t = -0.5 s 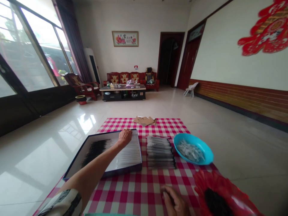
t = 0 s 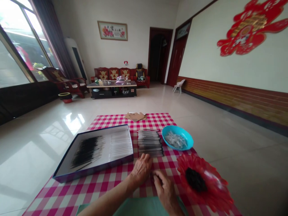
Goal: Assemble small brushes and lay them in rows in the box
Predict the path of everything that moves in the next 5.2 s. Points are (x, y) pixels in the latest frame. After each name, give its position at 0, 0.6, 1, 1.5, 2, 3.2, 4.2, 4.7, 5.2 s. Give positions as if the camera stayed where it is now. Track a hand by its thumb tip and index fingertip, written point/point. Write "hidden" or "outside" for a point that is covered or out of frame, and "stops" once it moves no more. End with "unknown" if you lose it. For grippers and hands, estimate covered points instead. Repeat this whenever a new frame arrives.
translucent pen barrel: (151, 157) (153, 160) (153, 165) (149, 175) (147, 177) stops
small black end plug: hidden (162, 159) (163, 163) hidden hidden hidden (154, 175) stops
left hand: (151, 165)/(152, 166) (152, 162)/(152, 162) (151, 165)/(151, 168) (147, 175)/(148, 178) (148, 177)/(148, 181) stops
right hand: (156, 175)/(151, 173) (159, 173)/(156, 169) (166, 170)/(166, 163) (157, 172)/(154, 173) (156, 173)/(154, 174) (156, 173)/(154, 172) (156, 177)/(154, 168) (156, 177)/(154, 170) (156, 176)/(154, 171)

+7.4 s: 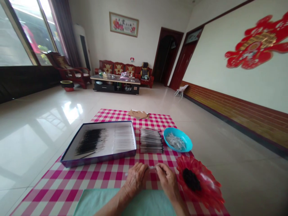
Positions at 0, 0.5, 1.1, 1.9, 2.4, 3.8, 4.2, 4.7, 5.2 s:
translucent pen barrel: (145, 169) (138, 173) (123, 164) (125, 156) (126, 151) (145, 171) (149, 174) (141, 185) (140, 185)
thin black pen refill: hidden (168, 162) (136, 157) hidden hidden hidden hidden hidden hidden
small clear pen cap: hidden hidden hidden hidden hidden (154, 168) (156, 171) (177, 156) (181, 142)
left hand: (147, 170)/(148, 171) (145, 168)/(148, 168) (130, 161)/(131, 162) unknown
right hand: (159, 166)/(157, 166) (180, 161)/(179, 161) (159, 166)/(157, 164) unknown

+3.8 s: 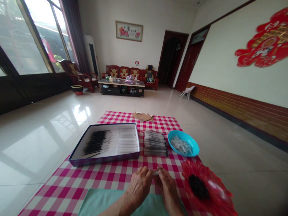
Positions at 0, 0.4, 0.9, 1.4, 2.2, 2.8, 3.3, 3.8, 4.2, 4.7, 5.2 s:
translucent pen barrel: (148, 174) (152, 177) (144, 188) (143, 188) (142, 170) (128, 125) hidden hidden hidden hidden hidden
translucent pen barrel: hidden hidden hidden hidden hidden hidden hidden (157, 155) (158, 155) (156, 160) (148, 171)
small clear pen cap: (158, 171) (160, 174) (181, 160) (187, 145) hidden hidden hidden hidden hidden hidden hidden
small black end plug: hidden hidden hidden hidden hidden hidden hidden hidden hidden (167, 162) (160, 171)
left hand: (151, 176)/(154, 177) (158, 177)/(162, 170) (147, 181)/(148, 187) (148, 179)/(151, 181) (144, 168)/(144, 171) (130, 128)/(131, 127) (155, 151)/(155, 151) (155, 153)/(155, 154) (155, 153)/(155, 155) (152, 161)/(153, 163) (156, 170)/(156, 174)
right hand: (160, 171)/(157, 169) (163, 173)/(159, 173) (186, 161)/(180, 156) (185, 143)/(185, 146) (157, 172)/(155, 167) (158, 172)/(154, 168) (158, 171)/(154, 169) (159, 172)/(154, 169) (159, 171)/(154, 169) (167, 166)/(165, 162) (163, 167)/(159, 171)

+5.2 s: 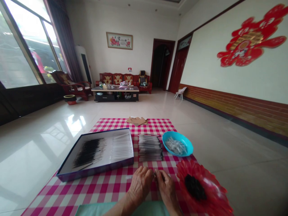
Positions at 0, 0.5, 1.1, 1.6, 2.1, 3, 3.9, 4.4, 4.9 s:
translucent pen barrel: (143, 177) (143, 176) (142, 177) (140, 176) (140, 174) (139, 174) (140, 175) (137, 174) (136, 173)
thin black pen refill: hidden hidden hidden hidden hidden hidden hidden (158, 171) (170, 170)
small black end plug: (155, 175) (154, 172) (154, 172) (153, 174) (155, 172) (181, 167) hidden hidden hidden
left hand: (151, 174)/(151, 179) (151, 175)/(152, 179) (151, 173)/(151, 177) (148, 170)/(150, 171) (148, 170)/(150, 169) (148, 170)/(150, 171) (153, 176)/(155, 172) (151, 175)/(154, 171) (150, 174)/(153, 170)
right hand: (157, 171)/(154, 175) (157, 172)/(154, 171) (156, 173)/(155, 168) (154, 176)/(150, 171) (157, 175)/(154, 169) (182, 169)/(179, 163) (158, 172)/(156, 172) (167, 171)/(165, 169) (174, 171)/(170, 168)

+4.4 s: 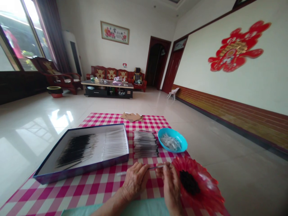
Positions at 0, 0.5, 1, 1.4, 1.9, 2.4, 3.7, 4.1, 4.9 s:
translucent pen barrel: (133, 172) (131, 171) (132, 172) (130, 174) (107, 163) (65, 146) (129, 174) (133, 167) (142, 171)
thin black pen refill: (155, 167) (167, 166) (155, 168) (152, 168) (136, 153) (78, 139) hidden hidden hidden
left hand: (147, 172)/(151, 167) (146, 171)/(150, 167) (150, 172)/(153, 170) (148, 171)/(149, 173) (128, 158)/(129, 160) (78, 142)/(77, 147) (139, 175)/(144, 173) (134, 163)/(133, 162) (138, 172)/(140, 174)
right hand: (165, 167)/(162, 165) (171, 166)/(167, 164) (158, 169)/(156, 167) (156, 168)/(154, 166) (151, 171)/(152, 164) unknown

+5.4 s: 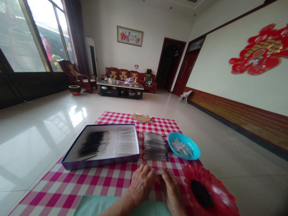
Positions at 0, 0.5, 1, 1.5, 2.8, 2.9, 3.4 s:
translucent pen barrel: (151, 173) (153, 176) (156, 177) (155, 178) (155, 180) (156, 177) (153, 172)
left hand: (153, 175)/(154, 176) (155, 175)/(153, 183) (157, 177)/(160, 180) (157, 177)/(154, 184) (157, 178)/(155, 186) (159, 177)/(157, 183) (154, 172)/(152, 174)

